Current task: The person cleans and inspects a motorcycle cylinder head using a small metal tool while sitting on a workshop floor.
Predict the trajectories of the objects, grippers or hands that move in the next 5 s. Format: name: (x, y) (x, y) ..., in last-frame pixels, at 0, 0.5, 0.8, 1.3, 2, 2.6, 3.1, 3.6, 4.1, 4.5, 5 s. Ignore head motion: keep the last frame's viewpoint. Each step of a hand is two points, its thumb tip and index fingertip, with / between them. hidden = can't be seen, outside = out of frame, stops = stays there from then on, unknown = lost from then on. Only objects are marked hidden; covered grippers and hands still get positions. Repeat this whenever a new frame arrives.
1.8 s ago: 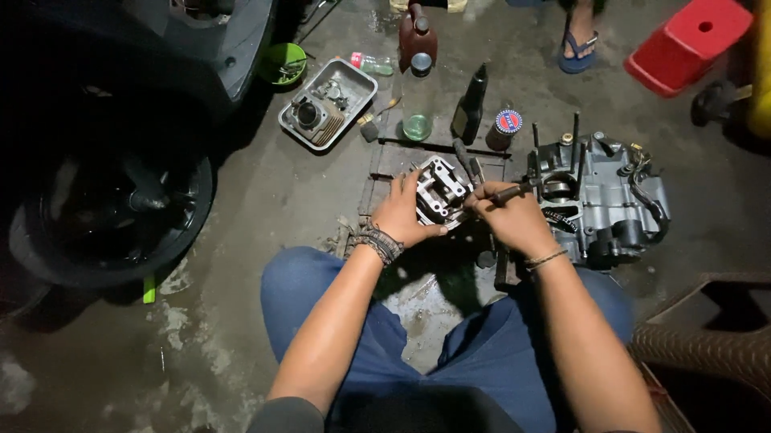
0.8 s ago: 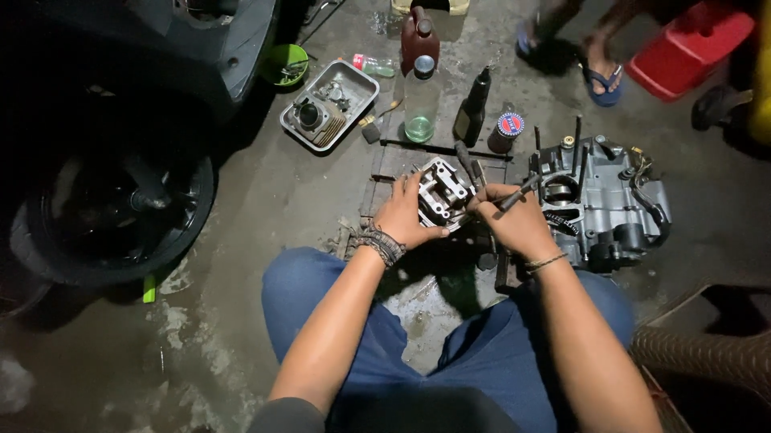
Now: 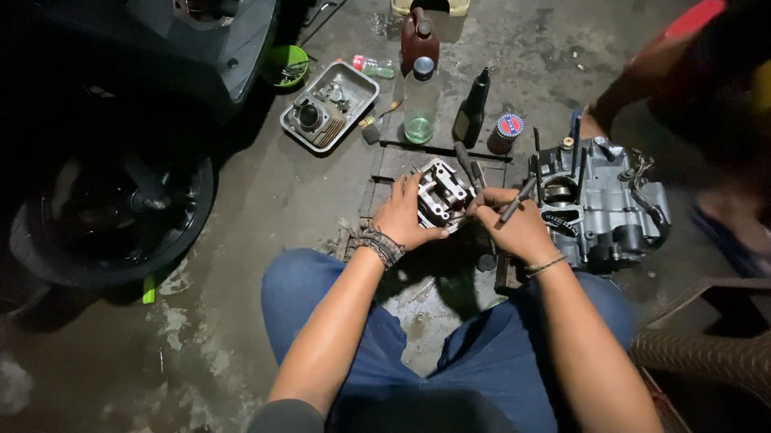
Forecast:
metal T-handle wrench: (507, 206) (506, 207) (498, 215) (493, 219) (503, 212) (497, 218) (501, 210) (509, 207) (504, 211) (506, 204) (501, 204)
right hand: (484, 211)/(475, 218) (483, 216)/(479, 225) (476, 218)/(472, 227) (472, 223)/(469, 229) (486, 212)/(478, 221) (476, 216)/(469, 226) (478, 215)/(474, 226) (480, 210)/(479, 222) (480, 217)/(472, 224) (482, 212)/(475, 220) (475, 211)/(473, 220)

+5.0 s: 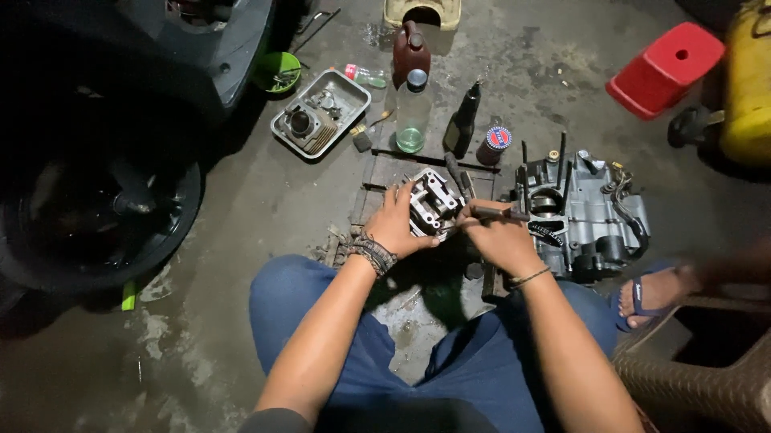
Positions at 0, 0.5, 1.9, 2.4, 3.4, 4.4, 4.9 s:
right hand: (466, 220)/(464, 228) (471, 209)/(474, 228) (468, 227)/(458, 227) (462, 224)/(455, 223) (453, 219)/(450, 217) (466, 218)/(463, 217) (455, 223)/(453, 218)

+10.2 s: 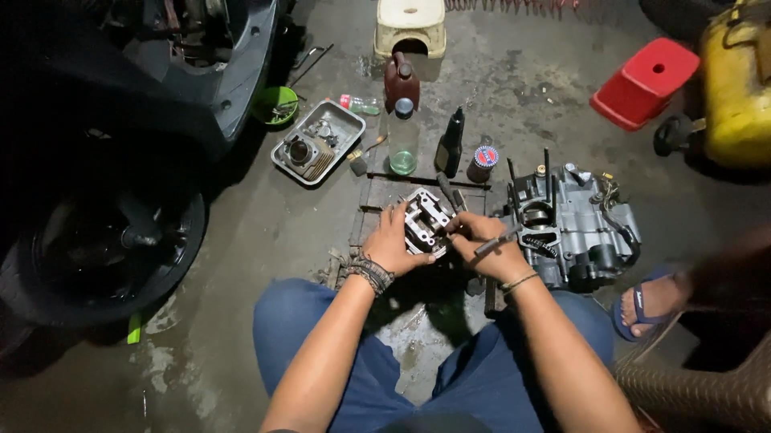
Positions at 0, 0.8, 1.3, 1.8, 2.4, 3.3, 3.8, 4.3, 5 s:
metal T-handle wrench: (488, 243) (482, 246) (467, 256) (474, 244) (487, 236) (487, 231) (473, 250) (488, 245) (486, 246)

